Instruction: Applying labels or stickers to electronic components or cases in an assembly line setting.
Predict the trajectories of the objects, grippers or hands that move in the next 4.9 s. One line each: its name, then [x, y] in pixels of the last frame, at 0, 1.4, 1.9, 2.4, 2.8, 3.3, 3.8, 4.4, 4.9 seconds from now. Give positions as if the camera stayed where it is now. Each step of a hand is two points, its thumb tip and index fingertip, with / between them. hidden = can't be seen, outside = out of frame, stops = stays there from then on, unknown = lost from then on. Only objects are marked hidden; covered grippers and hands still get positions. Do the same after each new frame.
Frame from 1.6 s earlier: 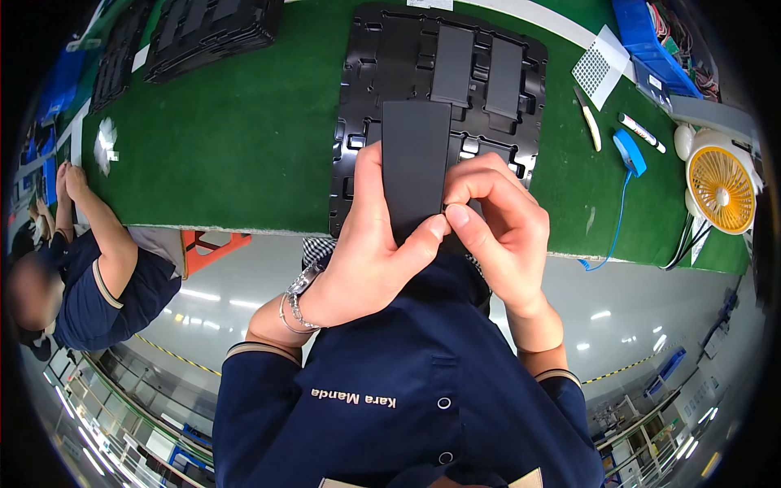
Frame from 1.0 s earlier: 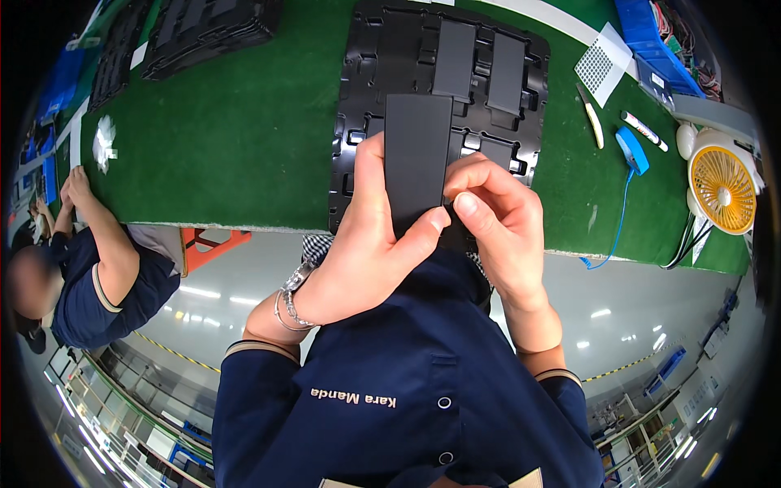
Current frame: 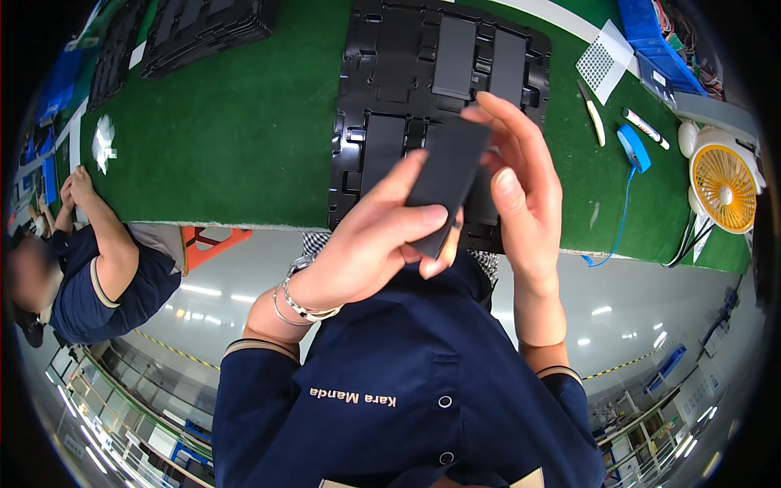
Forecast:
flat black battery: [447, 185] [393, 47] stops
flat black battery: [454, 56] [504, 77] [413, 114] [432, 126] [440, 133] [449, 137] [433, 131] [437, 137] [431, 142]
left hand: [444, 191]/[462, 165] [411, 91]/[404, 61] [435, 154]/[435, 109] [450, 189]/[426, 116] [450, 194]/[430, 114] [458, 200]/[434, 119] [451, 195]/[423, 119] [447, 192]/[418, 121] [447, 200]/[417, 133]
right hand: [490, 167]/[482, 108] [503, 44]/[505, 39] [478, 159]/[473, 149] [468, 170]/[465, 171] [467, 177]/[465, 175] [466, 181]/[471, 175] [469, 173]/[461, 170] [467, 181]/[462, 167] [470, 189]/[472, 173]

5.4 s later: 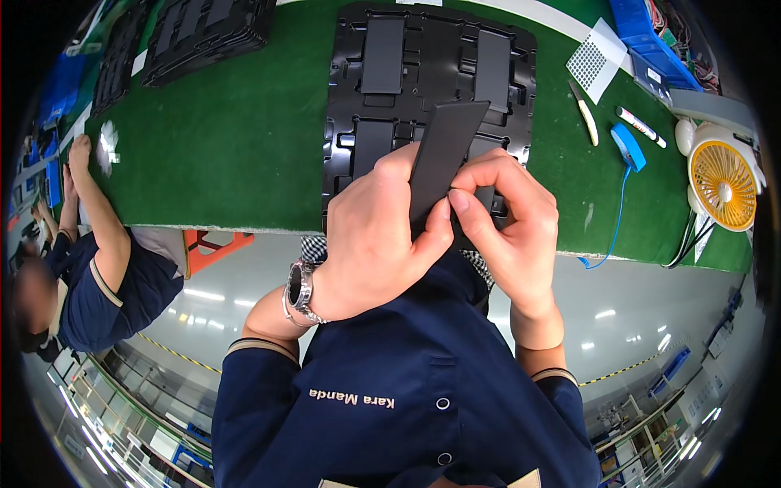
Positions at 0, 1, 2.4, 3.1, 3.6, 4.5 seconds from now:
flat black battery: [439, 162] [422, 148] [432, 163] [434, 167] [412, 150] [418, 147]
left hand: [437, 202]/[418, 153] [442, 200]/[413, 137] [424, 188]/[454, 159] [441, 199]/[455, 165] [423, 183]/[425, 139] [432, 186]/[419, 140]
right hand: [455, 196]/[464, 190] [453, 193]/[466, 190] [439, 205]/[452, 208] [441, 218]/[454, 220] [460, 192]/[448, 190] [458, 183]/[454, 188]

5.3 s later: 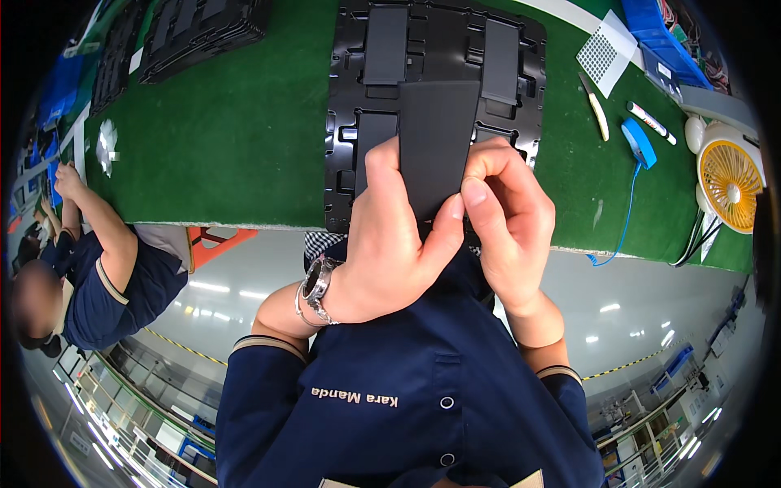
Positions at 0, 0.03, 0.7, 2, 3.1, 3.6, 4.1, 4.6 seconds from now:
flat black battery: [434, 149] [432, 149] [467, 190] [459, 44] [450, 44] stops
flat black battery: [500, 61] [500, 61] [500, 61] [500, 61] [444, 117] [443, 137] [455, 141] [440, 139]
left hand: [444, 204]/[418, 137] [446, 201]/[420, 136] [461, 189]/[493, 234] [395, 129]/[391, 84] [425, 156]/[445, 123] [459, 192]/[435, 119] [462, 206]/[434, 126] [451, 196]/[432, 123]
right hand: [461, 187]/[464, 189] [464, 189]/[465, 189] [491, 151]/[505, 162] [473, 13]/outside [468, 193]/[469, 181] [479, 183]/[476, 183] [477, 184]/[480, 186] [476, 182]/[465, 183]

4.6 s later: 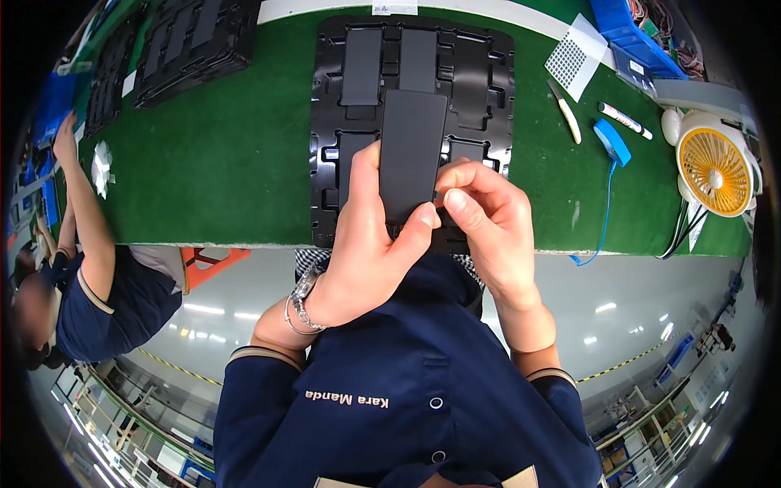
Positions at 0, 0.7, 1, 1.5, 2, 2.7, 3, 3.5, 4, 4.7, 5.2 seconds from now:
flat black battery: [361, 66] [361, 66] [361, 66] [361, 66] [361, 66] [361, 66] [361, 66] [361, 66] [100, 44] outside outside
flat black battery: [417, 66] [417, 66] [417, 66] [417, 66] [417, 66] [417, 66] [417, 66] [417, 66] [124, 10] outside outside
flat black battery: [410, 156] [411, 157] [405, 155] [455, 196] [439, 171] [478, 78] [478, 78] [478, 78] outside outside outside
black plastic battery tray: [412, 123] [412, 123] [412, 123] [412, 123] [412, 123] [412, 123] [415, 119] [398, 119] [158, 30] outside outside
left hand: [425, 208]/[404, 141] [426, 214]/[399, 140] [421, 206]/[399, 142] [445, 199]/[483, 237] [429, 188]/[438, 173] [327, 174]/[303, 140] [325, 163]/[308, 129] [305, 182]/[307, 144] [108, 123]/[116, 103] [162, 47]/[152, 45] [287, 22]/[290, 19]
right hand: [447, 193]/[438, 195] [439, 195]/[436, 198] [439, 195]/[434, 197] [473, 150]/[477, 170] [467, 138]/[453, 111] [514, 48]/[518, 38] [490, 54]/[512, 41] [495, 52]/[505, 39] [531, 47]/[530, 36] [534, 52]/[529, 43] [557, 87]/[576, 90]

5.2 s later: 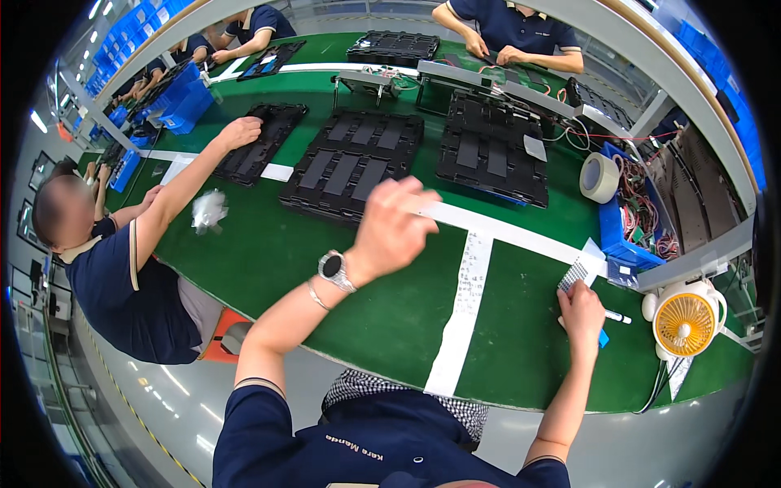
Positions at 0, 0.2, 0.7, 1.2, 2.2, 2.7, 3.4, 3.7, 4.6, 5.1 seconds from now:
white sheet of small black stickers: [581, 271] [581, 271] [581, 271] [579, 272] [455, 276] [461, 294] [467, 299] [466, 303] [464, 309] [467, 315]
left hand: [423, 227]/[427, 228] [450, 282]/[449, 285] [453, 272]/[455, 271] [464, 287]/[479, 276] [441, 269]/[446, 280] [445, 287]/[455, 289] [455, 295]/[456, 296] [456, 298]/[455, 300] [459, 308]/[460, 306] [456, 319]/[458, 314]
right hand: [562, 295]/[574, 296] [562, 313]/[579, 308] [558, 323]/[567, 322] [573, 284]/[593, 266] [463, 313]/[483, 268] [494, 309]/[496, 281] [500, 294]/[501, 288] [474, 306]/[479, 308] [466, 310]/[475, 312] [466, 321]/[472, 322]

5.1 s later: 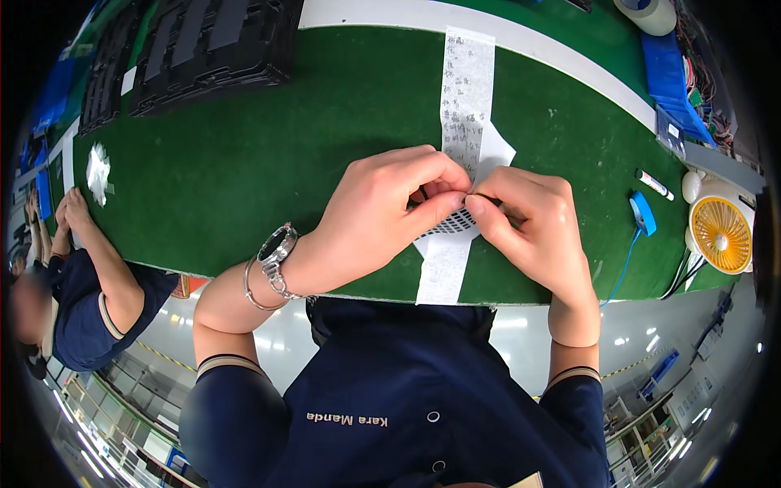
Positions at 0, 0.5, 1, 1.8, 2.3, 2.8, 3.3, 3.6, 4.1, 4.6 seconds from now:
white sheet of small black stickers: [470, 192] [469, 198] [476, 190] [452, 154] [455, 148] [453, 153] [455, 155] [451, 159] [457, 174] [458, 175]
small black sticker: [469, 195] [458, 205] [444, 184] [438, 172] [444, 182] [445, 184] [445, 186] [447, 189] [454, 200] [454, 203]
left hand: [451, 199]/[455, 189] [443, 205]/[448, 192] [453, 184]/[452, 173] [454, 178]/[460, 156] [457, 186]/[461, 169] [455, 189]/[460, 169] [454, 191]/[462, 172] [455, 194]/[463, 174] [452, 203]/[447, 174] [437, 202]/[445, 174]
right hand: [471, 205]/[481, 203] [465, 211]/[478, 208] [509, 158]/[524, 152] [497, 158]/[508, 154] [473, 186]/[488, 187] [472, 185]/[487, 187] [474, 187]/[489, 189] [474, 191]/[489, 193] [470, 204]/[476, 203] [469, 202]/[472, 203]

